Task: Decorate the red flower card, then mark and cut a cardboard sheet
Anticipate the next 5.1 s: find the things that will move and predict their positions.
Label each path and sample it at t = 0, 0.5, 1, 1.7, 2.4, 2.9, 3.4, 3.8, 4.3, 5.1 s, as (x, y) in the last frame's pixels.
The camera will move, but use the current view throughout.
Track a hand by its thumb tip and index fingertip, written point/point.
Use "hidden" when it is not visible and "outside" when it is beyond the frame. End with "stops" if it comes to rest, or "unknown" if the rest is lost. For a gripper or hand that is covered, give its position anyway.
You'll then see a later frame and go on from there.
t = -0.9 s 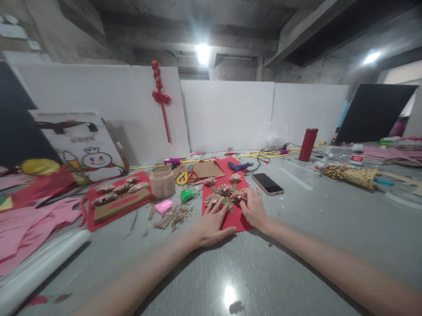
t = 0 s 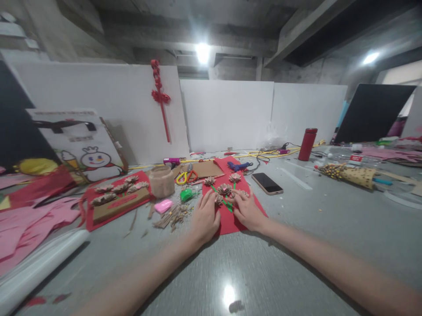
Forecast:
green clay in clear plastic bag: (187, 195) (187, 195) (187, 195) (187, 195) (187, 195) (185, 195) (201, 174) (214, 168) (215, 167) (216, 165)
left hand: (218, 211)/(218, 195) (214, 215)/(215, 196) (214, 215)/(216, 197) (215, 216)/(217, 199) (194, 185)/(198, 179) (184, 200)/(189, 194) (194, 185)/(204, 173) (217, 177)/(219, 169) (221, 175)/(225, 163) (219, 173)/(219, 165)
right hand: (236, 208)/(229, 203) (231, 213)/(226, 205) (231, 211)/(228, 205) (231, 211)/(227, 202) (235, 175)/(237, 175) (242, 175)/(241, 176) (236, 174)/(234, 175) (225, 168)/(223, 168) (228, 165)/(225, 161) (230, 163)/(223, 161)

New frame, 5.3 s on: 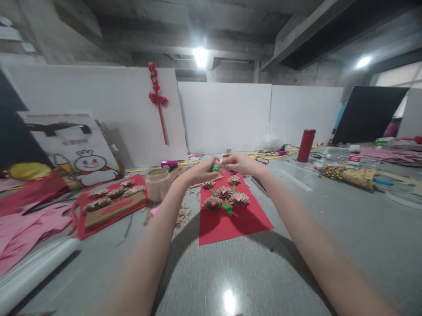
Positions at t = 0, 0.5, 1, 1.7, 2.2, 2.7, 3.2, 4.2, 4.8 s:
green clay in clear plastic bag: (216, 167) (215, 166) (216, 165) (214, 162) (216, 163) (217, 167) (218, 170) (180, 199) (183, 201)
left hand: (217, 174)/(219, 164) (216, 172)/(220, 166) (219, 172)/(224, 164) (217, 167)/(219, 162) (218, 171)/(223, 160) (223, 171)/(227, 165) (222, 176)/(227, 170) (187, 195)/(189, 192) (208, 182)/(207, 175)
right hand: (227, 168)/(221, 171) (225, 165)/(220, 166) (222, 168)/(219, 169) (216, 161)/(217, 167) (217, 166)/(218, 170) (224, 167)/(217, 167) (224, 169)/(218, 172) (229, 165)/(226, 161) (222, 166)/(223, 169)

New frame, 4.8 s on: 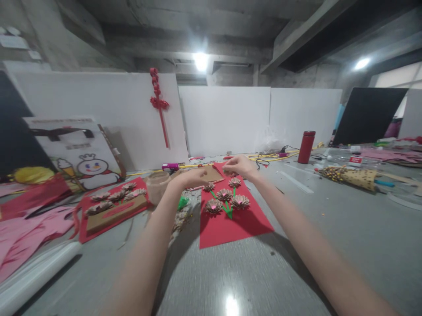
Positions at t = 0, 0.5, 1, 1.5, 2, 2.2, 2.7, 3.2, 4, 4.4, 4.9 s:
left hand: (209, 185)/(208, 177) (218, 182)/(224, 176) (219, 181)/(224, 176) (218, 183)/(220, 180) (215, 184)/(220, 181) (216, 184)/(222, 181) (216, 185)/(219, 184) (215, 186)/(219, 185) stops

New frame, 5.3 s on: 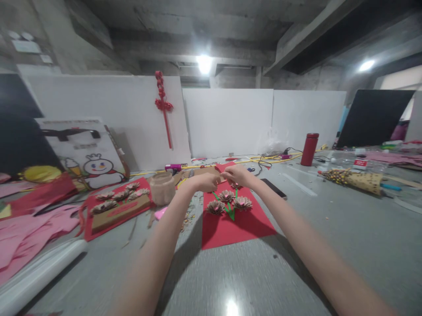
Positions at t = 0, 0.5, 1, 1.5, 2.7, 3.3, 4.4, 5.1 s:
right hand: (222, 175)/(227, 183) (228, 174)/(220, 174) (226, 176)/(224, 177) (224, 176)/(223, 177) (217, 169)/(210, 161) (217, 172)/(208, 161) (218, 171)/(211, 160) (217, 170)/(215, 158)

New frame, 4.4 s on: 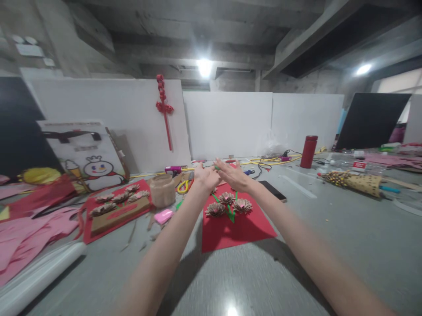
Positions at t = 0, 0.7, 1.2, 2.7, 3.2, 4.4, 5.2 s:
right hand: (218, 173)/(211, 162) (217, 172)/(215, 160) (225, 166)/(217, 162) (220, 172)/(210, 166) (220, 172)/(211, 166) (222, 171)/(217, 160) (224, 167)/(215, 161)

